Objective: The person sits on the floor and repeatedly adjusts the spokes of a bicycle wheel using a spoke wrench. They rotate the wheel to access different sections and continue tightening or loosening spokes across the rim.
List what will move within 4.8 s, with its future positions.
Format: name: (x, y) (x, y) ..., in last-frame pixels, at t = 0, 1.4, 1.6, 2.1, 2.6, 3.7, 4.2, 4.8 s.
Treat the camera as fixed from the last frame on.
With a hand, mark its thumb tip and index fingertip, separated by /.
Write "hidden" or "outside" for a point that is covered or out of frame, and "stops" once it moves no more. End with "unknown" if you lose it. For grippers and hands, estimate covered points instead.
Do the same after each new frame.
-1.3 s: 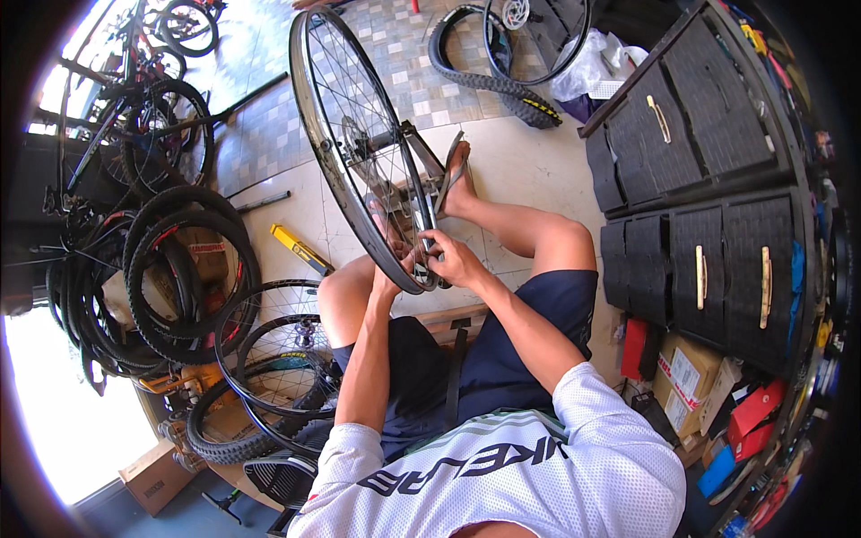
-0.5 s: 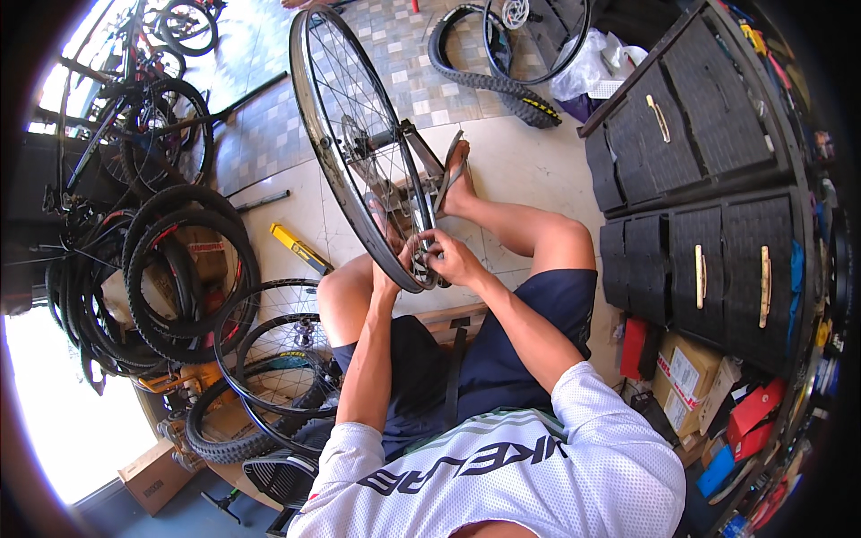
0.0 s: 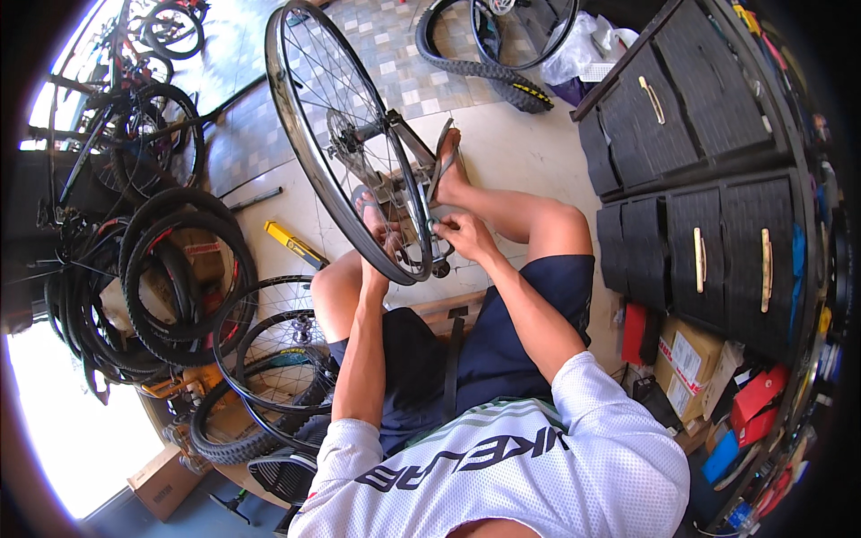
small spoke wrench: (435, 227) (419, 236) (415, 243) (420, 234) stops
left hand: (396, 230)/(396, 227) (407, 230)/(405, 234) (404, 232)/(404, 236) (408, 228)/(409, 234) (405, 230)/(403, 237) (410, 229)/(406, 236) (410, 233)/(410, 242) (406, 226)/(407, 225)
right hand: (433, 227)/(441, 226) (416, 243)/(421, 234) (415, 250)/(418, 240) (416, 238)/(419, 228) (419, 245)/(421, 231) (416, 253)/(417, 223) (415, 253)/(416, 224) (420, 247)/(419, 243)

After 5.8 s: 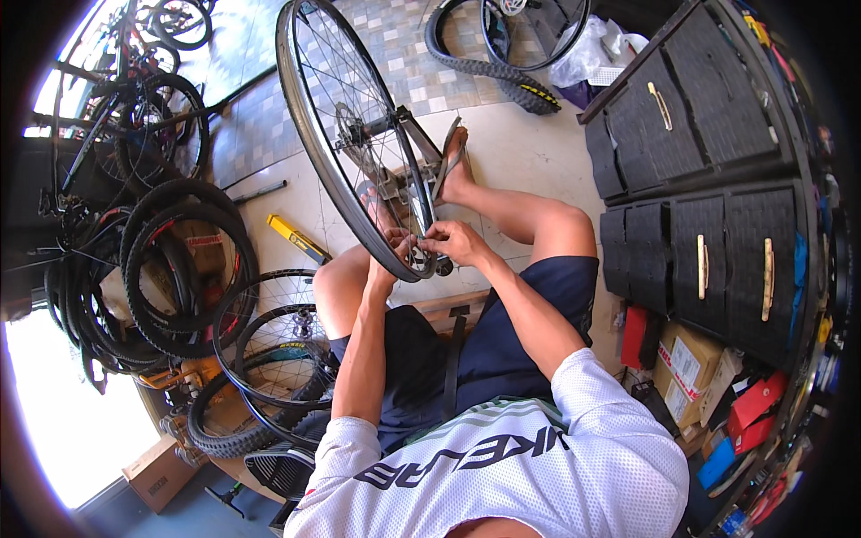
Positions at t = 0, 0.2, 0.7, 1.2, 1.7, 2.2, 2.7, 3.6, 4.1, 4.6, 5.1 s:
right hand: (421, 245)/(426, 243) (418, 252)/(424, 244) (424, 245)/(425, 233) (423, 245)/(425, 232) (422, 247)/(424, 232) (418, 249)/(421, 235) (423, 234)/(422, 232) (432, 232)/(441, 234) (428, 236)/(433, 239) (422, 238)/(426, 234) (424, 241)/(426, 229)

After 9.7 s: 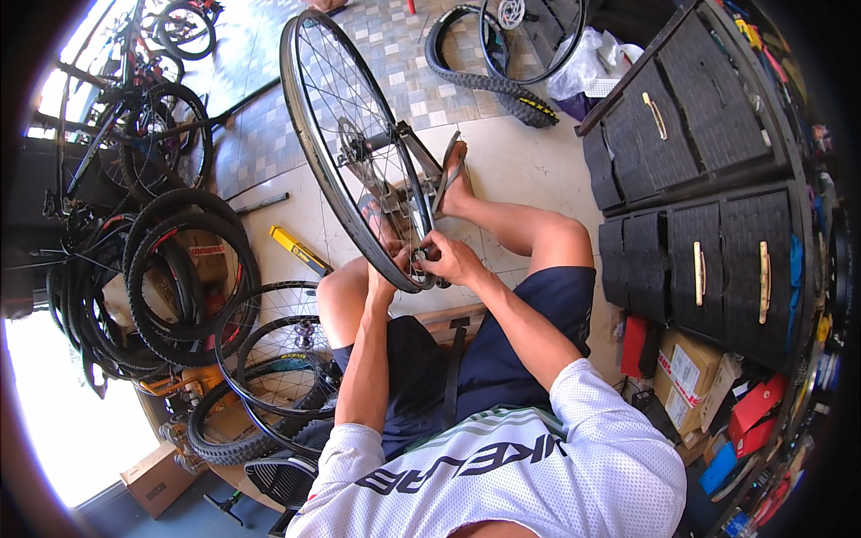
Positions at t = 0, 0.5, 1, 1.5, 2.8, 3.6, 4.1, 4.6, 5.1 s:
right hand: (419, 262)/(425, 247) (420, 249)/(421, 242) (423, 259)/(426, 245) (421, 255)/(429, 242) (422, 268)/(418, 241) (418, 257)/(418, 257) (432, 244)/(441, 245) (420, 254)/(431, 255) (420, 259)/(426, 243)

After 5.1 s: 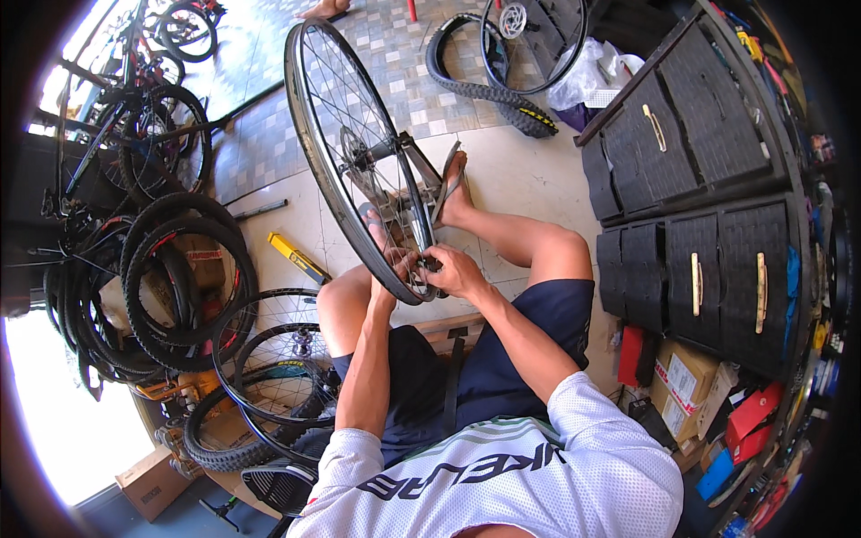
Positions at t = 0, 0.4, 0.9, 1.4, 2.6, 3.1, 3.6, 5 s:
black spoked bicycle wheel: (359, 159) (362, 157) (360, 160) (363, 159) (335, 168) (363, 157) stops
right hand: (420, 270)/(426, 254) (425, 262)/(427, 251) (426, 265)/(428, 254) (424, 266)/(428, 253) (429, 254)/(431, 257) (434, 258)/(440, 259) (420, 268)/(426, 262) (418, 273)/(425, 248)

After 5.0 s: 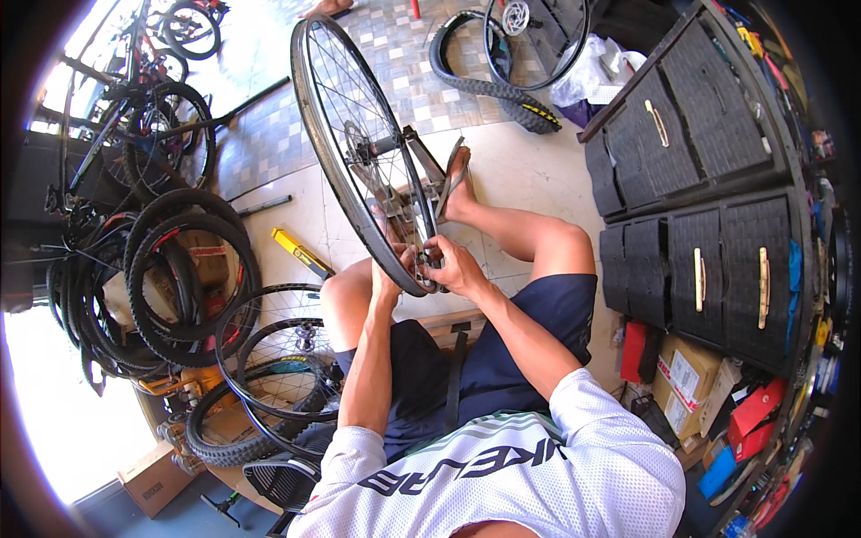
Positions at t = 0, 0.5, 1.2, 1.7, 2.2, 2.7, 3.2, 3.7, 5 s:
left hand: (413, 245)/(412, 253) (426, 250)/(416, 257) (428, 264)/(420, 248) (404, 230)/(412, 228) (421, 244)/(421, 245) (418, 244)/(416, 244) stops
right hand: (421, 266)/(429, 242) (427, 268)/(427, 235) (423, 267)/(425, 231) (423, 258)/(422, 249) (438, 249)/(443, 254) (429, 250)/(437, 253) (425, 253)/(432, 252) (429, 256)/(432, 246) (420, 261)/(429, 250)

